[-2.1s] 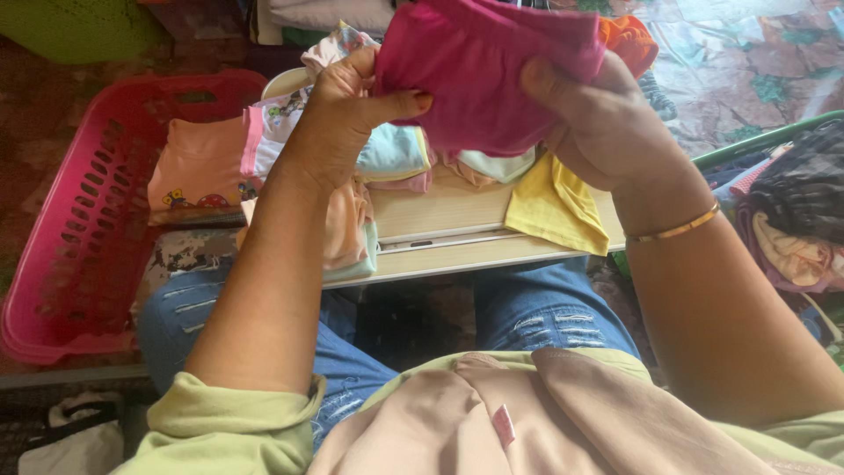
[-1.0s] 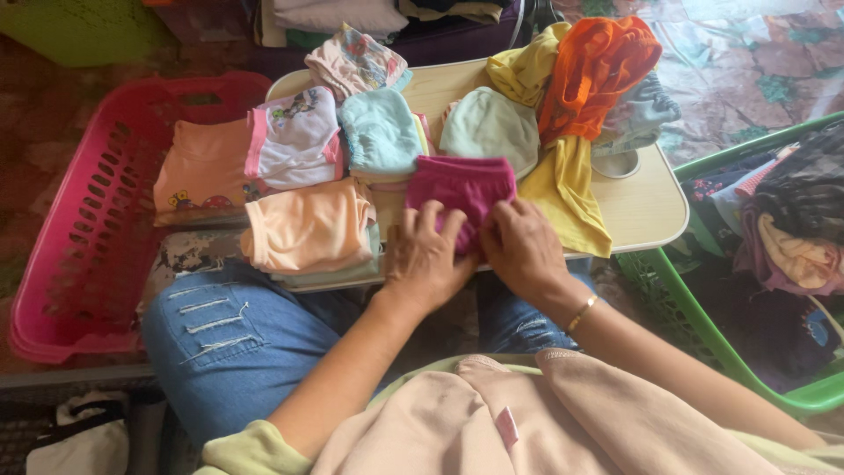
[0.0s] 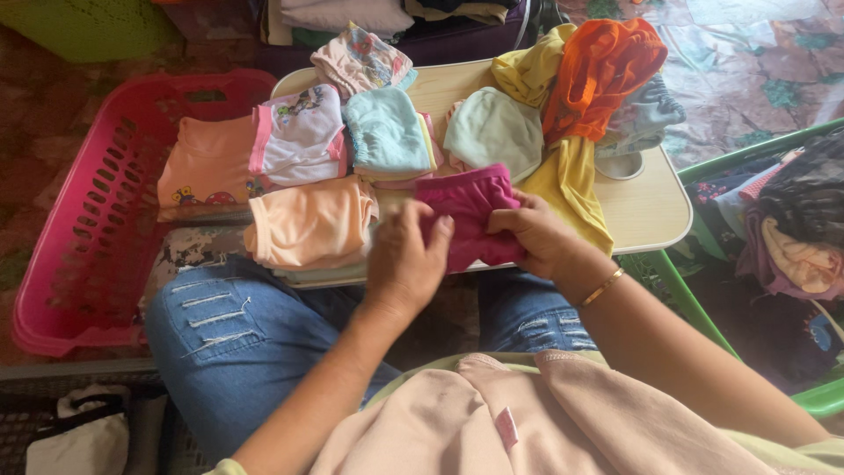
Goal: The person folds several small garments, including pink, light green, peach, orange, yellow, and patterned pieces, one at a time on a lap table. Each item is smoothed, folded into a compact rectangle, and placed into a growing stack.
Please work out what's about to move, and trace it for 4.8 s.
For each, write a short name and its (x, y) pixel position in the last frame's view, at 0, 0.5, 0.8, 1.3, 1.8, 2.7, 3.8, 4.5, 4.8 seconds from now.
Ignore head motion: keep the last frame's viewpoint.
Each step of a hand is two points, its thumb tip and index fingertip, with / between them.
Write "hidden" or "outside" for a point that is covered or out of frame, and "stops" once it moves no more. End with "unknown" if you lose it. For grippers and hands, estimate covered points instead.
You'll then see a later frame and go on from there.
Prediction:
magenta crop top: (470, 215) (438, 209) (427, 184) (407, 203) (419, 222) (453, 262) (491, 240) (502, 173) (509, 115)
left hand: (453, 222)/(426, 208) (426, 176)/(436, 168) (395, 147)/(415, 140) (380, 187)/(385, 175) (397, 200)/(378, 193) (418, 258)/(410, 241) (425, 162)/(421, 165) (458, 113)/(458, 106) (395, 46)/(369, 75)
right hand: (486, 223)/(475, 196) (482, 157)/(482, 141) (465, 166)/(449, 161) (451, 188)/(452, 169) (448, 203)/(441, 190) (535, 223)/(542, 193) (543, 207)/(541, 199) (553, 124)/(558, 116) (591, 96)/(594, 90)

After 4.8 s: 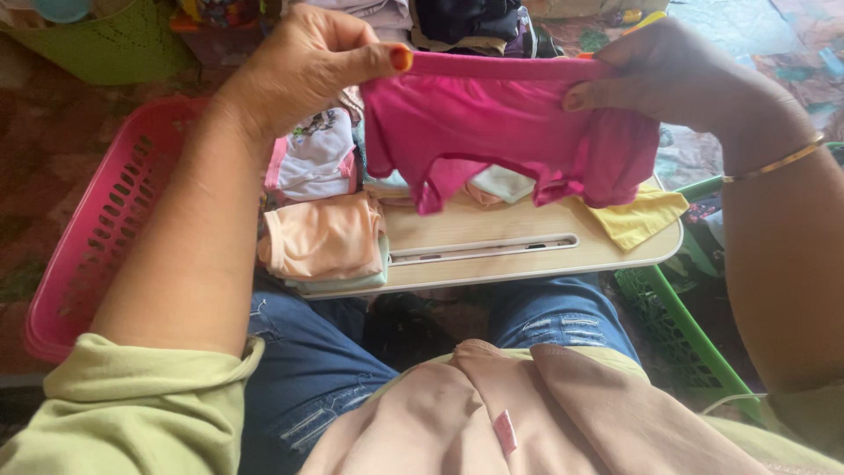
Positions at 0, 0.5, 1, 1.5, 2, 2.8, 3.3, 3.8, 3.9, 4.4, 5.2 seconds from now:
magenta crop top: (504, 121) (474, 110) (482, 149) (487, 171) (498, 169) (492, 179) (497, 238) (491, 237) (491, 240) (500, 230) (484, 262)
left hand: (403, 59)/(378, 84) (346, 24)/(342, 35) (374, 78)/(362, 99) (361, 99)/(353, 128) (376, 131)/(357, 152) (398, 112)/(379, 101) (492, 186)/(494, 172) (480, 184)/(478, 176) (488, 187)/(476, 181) (502, 230)/(491, 164) (444, 191)/(440, 130)
right hand: (579, 105)/(582, 100) (618, 82)/(604, 62) (633, 95)/(624, 81) (636, 128)/(628, 129) (660, 114)/(653, 106) (580, 155)/(582, 153) (503, 175)/(487, 168) (493, 213)/(464, 161) (494, 215)/(467, 165) (487, 203)/(480, 156) (500, 238)/(473, 231)

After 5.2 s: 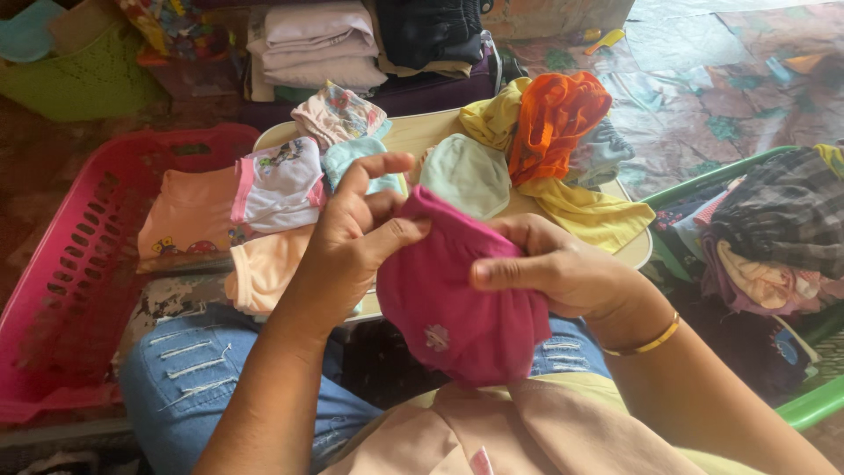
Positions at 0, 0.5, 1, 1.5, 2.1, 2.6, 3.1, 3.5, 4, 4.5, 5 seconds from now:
magenta crop top: (462, 293) (495, 213) (475, 211) (442, 225) (484, 183) (431, 205) (444, 247) (432, 233) (431, 237) (400, 223) (369, 246)
left hand: (419, 226)/(412, 165) (507, 306)/(455, 195) (439, 279)/(433, 216) (399, 217)/(455, 214) (384, 214)/(432, 222) (435, 256)/(369, 204) (421, 250)/(408, 244) (421, 228)/(385, 215) (435, 241)/(433, 232) (398, 239)/(393, 233) (363, 237)/(375, 224)
right hand: (476, 269)/(450, 262) (493, 184)/(478, 179) (484, 200)/(470, 183) (439, 254)/(431, 228) (530, 150)/(481, 134) (468, 253)/(447, 224) (478, 230)/(474, 200) (463, 235)/(465, 216) (461, 247)/(473, 218) (445, 195)/(432, 185) (427, 211)/(421, 209)

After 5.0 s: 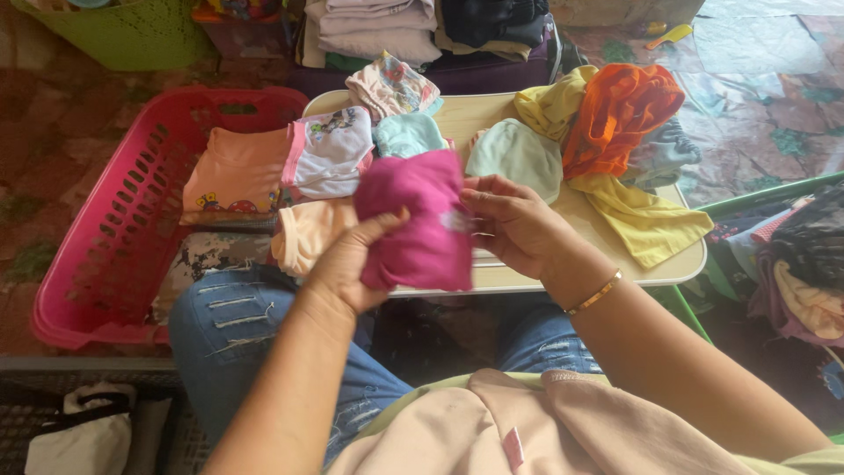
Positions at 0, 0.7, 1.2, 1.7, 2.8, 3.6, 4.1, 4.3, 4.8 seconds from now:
magenta crop top: (415, 220) (336, 144) (358, 136) (334, 140) stops
light green underwear: (514, 157) (514, 157) (527, 161) (531, 204) (683, 227) (812, 211) hidden hidden hidden
plain peach underwear: hidden (487, 190) (487, 190) (470, 184) (539, 238) (549, 164) stops
left hand: (404, 212)/(415, 202) (308, 142)/(302, 141) (361, 145)/(343, 131) (488, 230)/(484, 214) (540, 222)/(509, 218) (671, 219)/(628, 211) (517, 301)/(518, 272) (484, 313)/(482, 299) (397, 244)/(403, 243)
right hand: (470, 193)/(463, 190) (486, 243)/(482, 240) (521, 218)/(518, 202) (532, 259)/(538, 262) (689, 209)/(693, 194) (675, 205)/(672, 193) (562, 296)/(555, 282) (567, 307)/(569, 296) (664, 233)/(664, 230)

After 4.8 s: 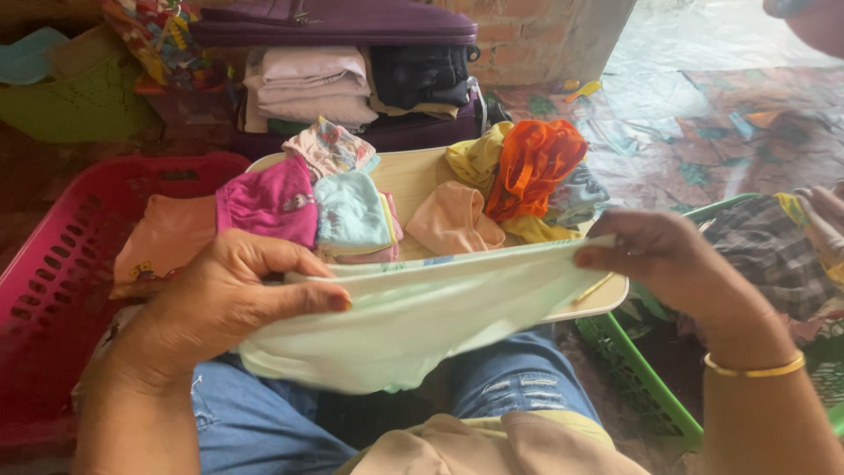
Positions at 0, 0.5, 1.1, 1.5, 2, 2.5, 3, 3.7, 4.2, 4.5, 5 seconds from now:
light green underwear: (415, 311) (435, 289) (414, 275) (435, 189) (440, 300) (430, 288) (428, 297) (433, 288) (429, 227) (429, 271) (429, 292)
left hand: (339, 295)/(346, 293) (290, 249)/(301, 272) (296, 242)/(289, 274) (360, 168)/(331, 162) (377, 338)/(353, 323) (348, 270)/(334, 253) (420, 277)/(406, 253) (426, 244)/(433, 236) (422, 277)/(416, 248) (401, 291)/(404, 295) (393, 293)/(370, 286)
right hand: (583, 263)/(584, 261) (611, 237)/(608, 239) (584, 240)/(583, 239) (559, 168)/(582, 151) (560, 310)/(552, 294) (491, 226)/(494, 210) (460, 310)/(464, 311) (481, 250)/(455, 241) (468, 271)/(460, 243) (470, 278)/(456, 263) (468, 280)/(483, 274)

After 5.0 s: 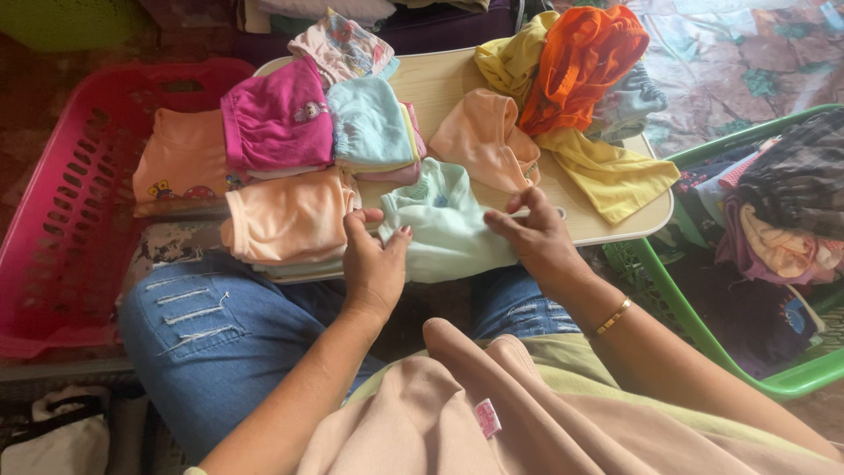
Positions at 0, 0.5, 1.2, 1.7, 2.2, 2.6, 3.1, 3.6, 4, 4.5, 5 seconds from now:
light green underwear: (444, 227) (438, 236) (441, 217) (448, 215) (432, 224) (422, 211) (433, 229) (434, 240) (368, 220) (287, 207) (296, 208)
left hand: (406, 228)/(381, 220) (440, 288)/(424, 253) (417, 202)/(399, 207) (426, 213)/(416, 201) (400, 215)/(365, 201) (422, 241)/(409, 200) (415, 230)/(387, 202) (431, 246)/(404, 238) (380, 211)/(373, 187) (272, 196)/(278, 184) (281, 168)/(251, 157)
right hand: (487, 214)/(504, 208) (470, 255)/(474, 246) (470, 197)/(462, 195) (471, 207)/(459, 201) (467, 208)/(481, 198) (428, 244)/(415, 205) (445, 233)/(464, 187) (451, 230)/(458, 190) (454, 228)/(461, 183) (452, 231)/(458, 189) (449, 233)/(455, 192)

